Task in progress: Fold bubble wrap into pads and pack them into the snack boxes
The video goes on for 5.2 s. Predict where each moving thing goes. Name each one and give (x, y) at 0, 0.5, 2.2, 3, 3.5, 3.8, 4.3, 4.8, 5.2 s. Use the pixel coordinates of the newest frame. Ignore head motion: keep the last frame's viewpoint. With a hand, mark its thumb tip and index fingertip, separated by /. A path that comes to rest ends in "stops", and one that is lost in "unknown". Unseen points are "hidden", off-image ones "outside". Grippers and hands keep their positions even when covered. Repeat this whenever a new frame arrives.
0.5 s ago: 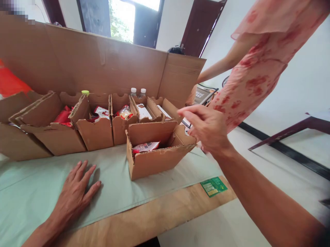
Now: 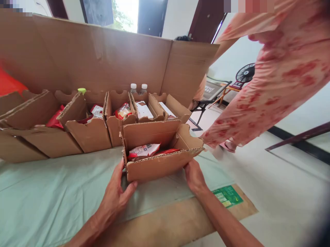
cardboard box with red snack packets: (159, 152) (155, 145) (149, 148) stops
wide bubble wrap sheet: hidden hidden outside outside (89, 243) (75, 237) (87, 227) (92, 214) (91, 217)
left hand: (134, 179)/(127, 157) (127, 174)/(126, 167) outside outside outside outside outside outside outside
right hand: (184, 154)/(178, 156) (192, 159)/(177, 153) unknown

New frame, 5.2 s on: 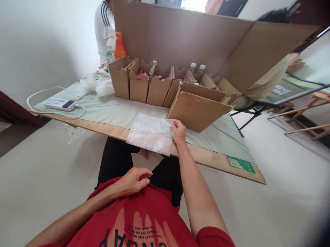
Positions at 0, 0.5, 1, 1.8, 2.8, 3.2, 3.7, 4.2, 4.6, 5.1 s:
cardboard box with red snack packets: (198, 108) (198, 108) (203, 107) (214, 107) stops
wide bubble wrap sheet: (151, 134) (155, 137) (155, 137) (155, 137) (155, 135) (159, 130) (157, 132) (160, 130) (160, 130) (160, 127)
left hand: (148, 180)/(153, 176) (153, 146)/(155, 145) (182, 114)/(179, 103) (161, 121)/(167, 115) (137, 143)/(150, 134) (144, 124)/(142, 128) (144, 124)/(140, 126) (158, 115)/(161, 108) (149, 142)/(160, 135) (154, 133)/(158, 127)
right hand: (169, 121)/(171, 118) (194, 127)/(191, 124) (211, 121)/(215, 120) (196, 132)/(198, 124) (176, 145)/(168, 141) (178, 130)/(175, 131) (173, 130)/(173, 129) (167, 141)/(166, 134) (169, 136)/(164, 138) (166, 138)/(166, 127)

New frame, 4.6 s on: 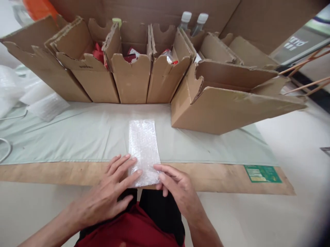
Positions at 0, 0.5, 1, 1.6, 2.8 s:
wide bubble wrap sheet: (143, 152) (141, 148) (144, 147) (143, 152) (225, 156)
left hand: (126, 186)/(141, 173) (131, 166)/(136, 155) (132, 156)/(136, 147) (134, 154)/(135, 146) (210, 146)/(208, 108)
right hand: (157, 172)/(150, 167) (152, 171)/(150, 149) (151, 170)/(148, 158) (150, 155)/(148, 147) (233, 165)/(229, 145)

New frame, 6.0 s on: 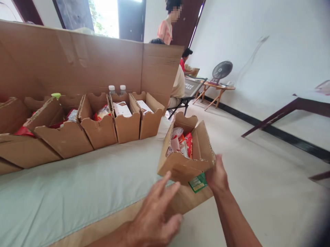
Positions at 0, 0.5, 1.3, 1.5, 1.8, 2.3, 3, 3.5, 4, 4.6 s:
cardboard box with red snack packets: (186, 150) (184, 135) (153, 114) stops
cardboard box with white carton: (150, 115) (150, 115) (150, 115) (139, 111) (141, 124) (188, 168) (79, 143) (80, 146) stops
short bubble wrap strip: outside outside outside outside outside outside outside outside (1, 191) (90, 213)
left hand: (171, 211)/(174, 179) (135, 186)/(139, 173) (136, 187)/(139, 172) (135, 187)/(139, 173) (125, 172)/(125, 159) (145, 164)/(142, 143) (68, 176)/(60, 156) outside outside (42, 230)/(61, 207)
right hand: (216, 160)/(200, 144) (183, 154)/(186, 148) (168, 120)/(170, 113) (151, 120)/(148, 115) (164, 138)/(161, 137) (205, 204)/(213, 187) (118, 155)/(125, 152) (122, 164)/(129, 158) (120, 178)/(125, 170) (84, 222)/(91, 199)

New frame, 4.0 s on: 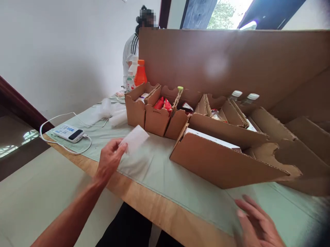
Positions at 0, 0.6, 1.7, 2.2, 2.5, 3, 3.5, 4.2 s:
short bubble wrap strip: (134, 140) (171, 200) (168, 202) (173, 194) (181, 199) (175, 198) (155, 193) (108, 147)
left hand: (127, 143)/(126, 148) (176, 197)/(170, 183) (165, 186)/(158, 187) (177, 201)/(184, 180) (170, 202)/(176, 184) (156, 179)/(155, 179) (152, 164)/(155, 149) (111, 128)/(109, 119)
right hand: (231, 207)/(229, 199) (199, 220)/(198, 201) (227, 221)/(220, 215) (191, 201)/(189, 183) (212, 219)/(208, 201) (211, 205)/(208, 206) (177, 220)/(168, 207) (149, 192)/(140, 180)

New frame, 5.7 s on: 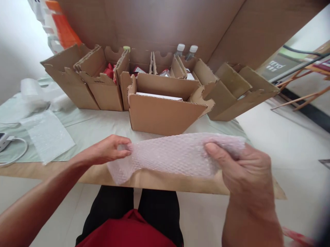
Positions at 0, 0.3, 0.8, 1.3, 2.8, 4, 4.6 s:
long bubble wrap strip: (173, 156) (153, 155) (152, 154) (157, 154) (115, 168) (118, 147) (119, 150)
left hand: (134, 152)/(131, 155) (113, 143)/(114, 140) (137, 165)/(141, 148) (128, 155)/(130, 141) (104, 141)/(113, 134) (103, 176)/(109, 168) (105, 173)/(109, 164)
right hand: (202, 143)/(199, 142) (190, 147)/(187, 148) (141, 164)/(140, 147) (193, 152)/(190, 145) (122, 220)/(116, 199) (124, 170)/(116, 168) (124, 170)/(118, 167)

